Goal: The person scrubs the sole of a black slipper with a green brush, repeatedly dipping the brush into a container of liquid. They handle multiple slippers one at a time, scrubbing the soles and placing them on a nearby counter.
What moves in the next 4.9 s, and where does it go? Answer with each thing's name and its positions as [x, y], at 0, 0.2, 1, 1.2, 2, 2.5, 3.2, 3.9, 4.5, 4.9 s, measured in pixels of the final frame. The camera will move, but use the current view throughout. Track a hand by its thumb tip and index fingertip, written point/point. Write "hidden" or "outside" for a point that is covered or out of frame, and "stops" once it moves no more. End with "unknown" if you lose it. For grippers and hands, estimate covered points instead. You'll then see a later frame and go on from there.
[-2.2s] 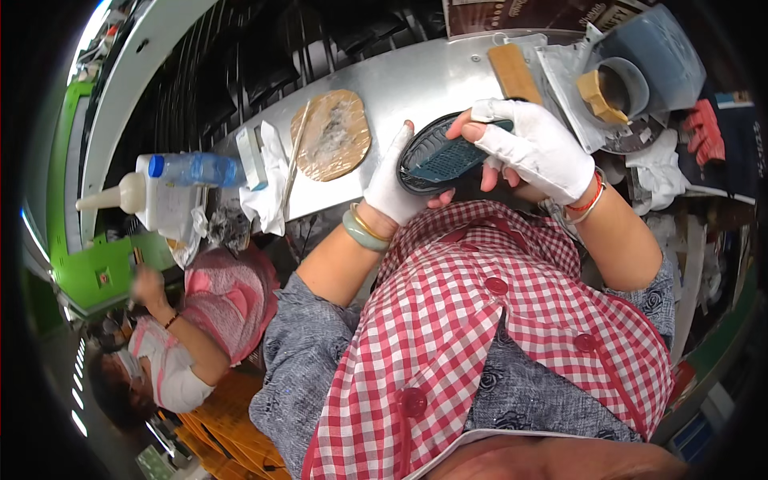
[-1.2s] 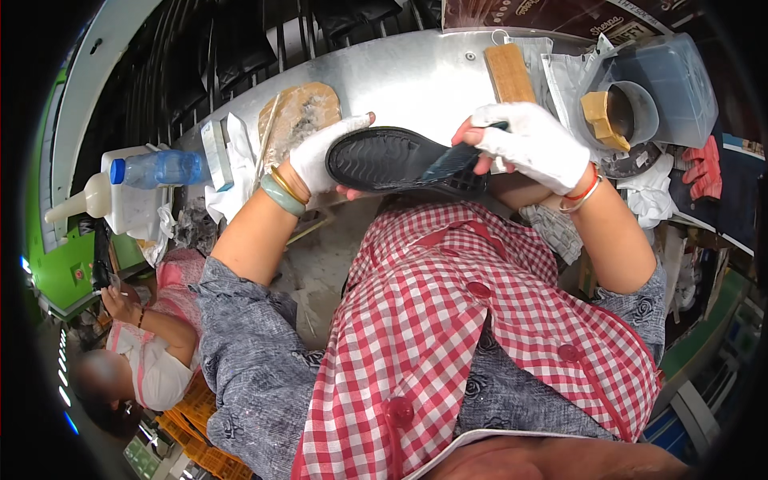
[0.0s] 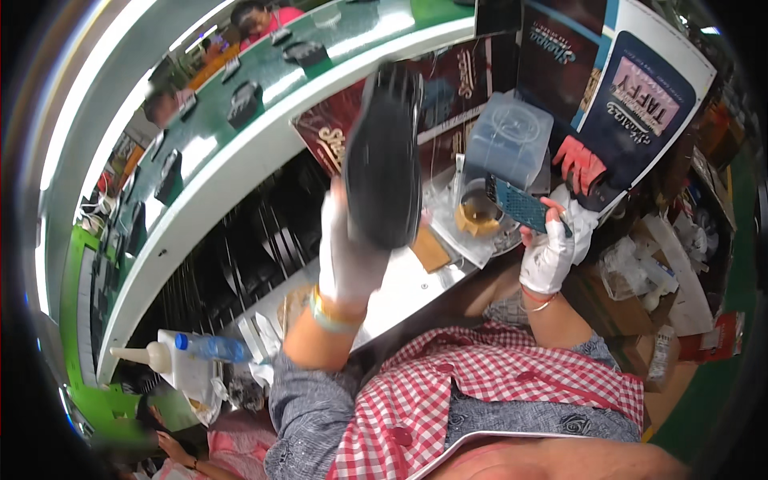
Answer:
green brush: [520, 205] [519, 206] [516, 210] [507, 206] [482, 223] [433, 260] [425, 297] [404, 304] [464, 228] [496, 203]
black slipper sole: [384, 156] outside hidden hidden hidden hidden hidden hidden hidden hidden
black slipper sole: [306, 53] [306, 53] outside [325, 78] [400, 266] [408, 267] [418, 270] [432, 314] [375, 261] [384, 297]
left hand: [369, 168]/[390, 146] [428, 17]/[407, 15] [292, 24]/[282, 19] [337, 112]/[289, 63] [377, 278]/[405, 268] [358, 282]/[409, 269] [368, 273]/[412, 262] [389, 270]/[428, 278] [354, 281]/[373, 267] [353, 311]/[383, 302]
right hand: [554, 209]/[544, 200] [565, 208]/[554, 198] [543, 201]/[532, 199] [523, 194]/[517, 195] [510, 203]/[500, 208] [447, 238]/[440, 245] [434, 279]/[431, 285] [395, 288]/[399, 294] [486, 206]/[475, 211] [506, 184]/[501, 189]

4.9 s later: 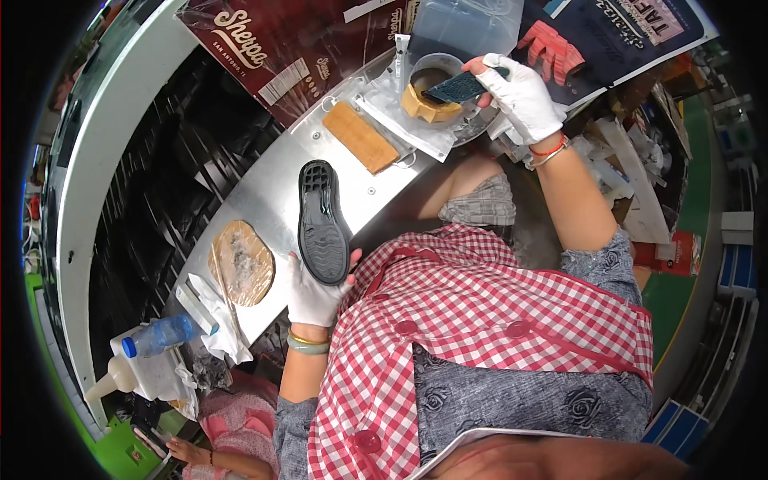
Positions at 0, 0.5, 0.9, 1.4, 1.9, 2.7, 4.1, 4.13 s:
green brush: [458, 88] [385, 157] [362, 174] [365, 125] [368, 167] [332, 236] [313, 239] [315, 238]
black slipper sole: [322, 222] [322, 155] [332, 158] [340, 168] [341, 169] [335, 199] [318, 249] [317, 249]
left hand: [287, 251]/[321, 231] [290, 197]/[333, 165] [300, 201]/[349, 170] [309, 220]/[356, 178] [309, 216]/[356, 178] [283, 223]/[329, 199] [265, 231]/[294, 239] [266, 232]/[293, 241]
right hand: [473, 64]/[465, 70] [417, 112]/[400, 127] [382, 143]/[367, 150] [391, 96]/[376, 98] [390, 126]/[374, 142] [327, 211]/[329, 217] [296, 234]/[300, 223] [300, 231]/[303, 220]

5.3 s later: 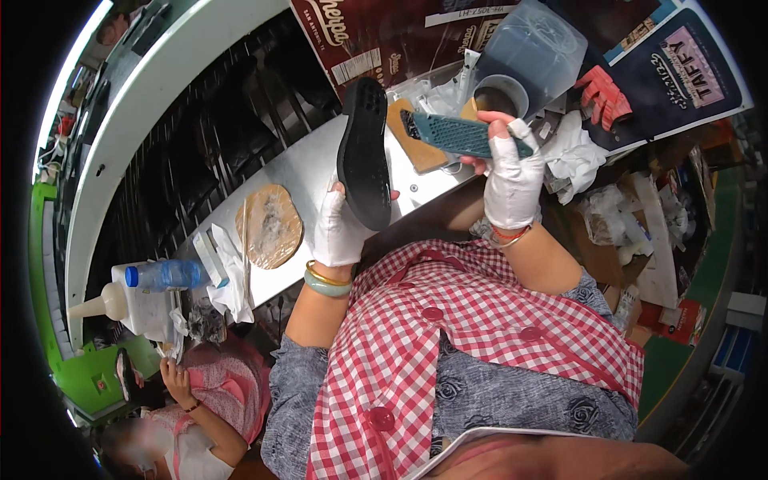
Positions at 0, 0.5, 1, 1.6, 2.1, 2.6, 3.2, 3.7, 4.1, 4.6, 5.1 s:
green brush: [461, 136] [430, 144] [454, 160] [551, 157] [546, 116] [522, 111] [452, 159] [431, 179] [420, 209] [406, 220] [401, 227]
black slipper sole: [365, 154] [375, 153] [371, 149] outside hidden hidden hidden hidden hidden hidden hidden
black slipper sole: hidden hidden hidden outside outside [367, 166] [385, 162] [390, 159] [392, 164] [401, 224] [423, 237]
left hand: [335, 182]/[365, 159] [351, 183]/[372, 156] [345, 183]/[365, 152] outside outside [383, 206]/[377, 169] [331, 175]/[397, 164] [325, 180]/[392, 159] [330, 176]/[393, 155] [359, 170]/[422, 177] [363, 174]/[418, 194]
right hand: [494, 122]/[478, 118] [448, 134]/[443, 136] [485, 153]/[482, 154] [583, 172]/[571, 156] [576, 116]/[566, 112] [539, 96]/[533, 97] [485, 128]/[470, 136] [452, 151]/[441, 158] [439, 186]/[430, 191] [403, 190]/[403, 203] [397, 202]/[397, 212]

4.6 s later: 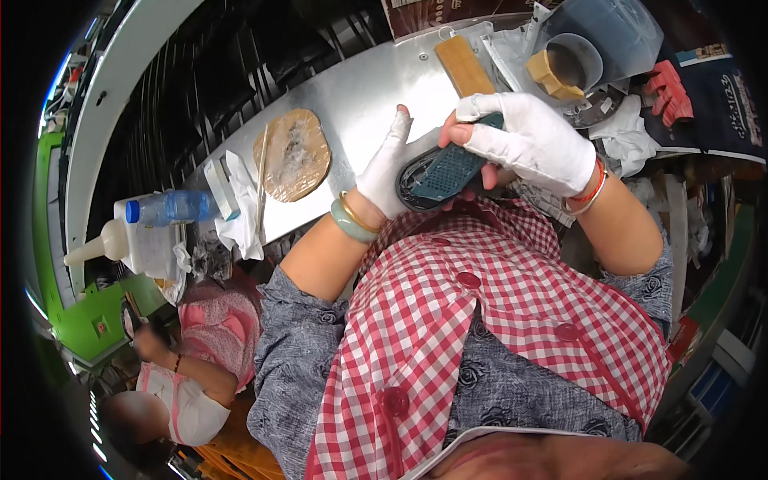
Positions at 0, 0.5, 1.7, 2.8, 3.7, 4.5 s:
green brush: [450, 169] [442, 176] [575, 88] [508, 40] [451, 148] [353, 167]
black slipper sole: [434, 172] [456, 191] [414, 98] [445, 98] [424, 96] [367, 170]
left hand: [395, 102]/[467, 122] [399, 107]/[458, 141] [368, 121]/[411, 108] [404, 138]/[453, 115] [364, 116]/[425, 109] [341, 133]/[372, 152]
right hand: [454, 132]/[448, 148] [442, 146]/[438, 157] [613, 73]/[595, 73] [539, 34]/[519, 33] [477, 122]/[461, 129] [345, 135]/[346, 145]

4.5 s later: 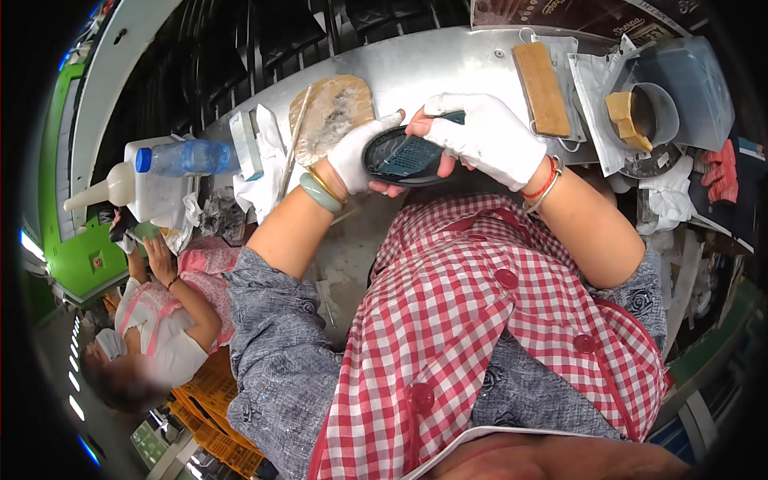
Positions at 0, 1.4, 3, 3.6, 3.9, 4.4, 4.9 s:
green brush: [414, 154] [480, 134] [639, 122] [628, 120] [575, 132] [540, 156] [520, 184]
black slipper sole: [410, 157] [467, 110] hidden hidden hidden hidden hidden
black slipper sole: hidden hidden [406, 14] [471, 111] [485, 112] [484, 108] [501, 132]
left hand: [393, 114]/[421, 141] [405, 89]/[452, 106] [426, 109]/[426, 45] [436, 116]/[475, 117] [419, 105]/[485, 111] [416, 104]/[479, 100] [433, 100]/[499, 117]
right hand: [416, 120]/[409, 130] [508, 155]/[497, 138] [661, 119]/[651, 113] [656, 124]/[643, 116] [616, 120]/[596, 113] [561, 138]/[551, 139] [540, 165]/[525, 165]

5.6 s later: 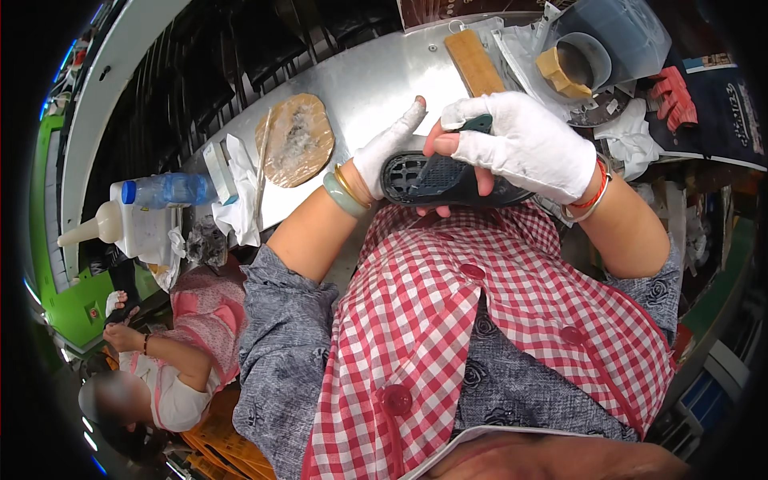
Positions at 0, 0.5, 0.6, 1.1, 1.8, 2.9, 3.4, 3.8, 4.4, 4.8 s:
green brush: [444, 169] [525, 136] [582, 81] [593, 77] [493, 89] [466, 144] [396, 147] [381, 147] [425, 138] [452, 88]
black slipper sole: [456, 180] [432, 135] [389, 64] [411, 110] [453, 68] [440, 86] [391, 148] [376, 155] [395, 148] [403, 109]
left hand: [413, 95]/[471, 136] [379, 103]/[425, 113] [352, 99]/[381, 71] [368, 128]/[408, 123] [407, 100]/[467, 95] [377, 103]/[439, 104] [359, 112]/[409, 121] [348, 117]/[379, 132] [351, 109]/[378, 133] [344, 102]/[386, 114]
right hand: [439, 144]/[432, 151] [568, 114]/[550, 114] [625, 81]/[603, 75] [616, 68]/[606, 67] [528, 67]/[506, 67] [486, 119]/[470, 127] [400, 121]/[394, 133] [375, 124]/[373, 135] [424, 117]/[423, 123] [482, 74]/[467, 77]

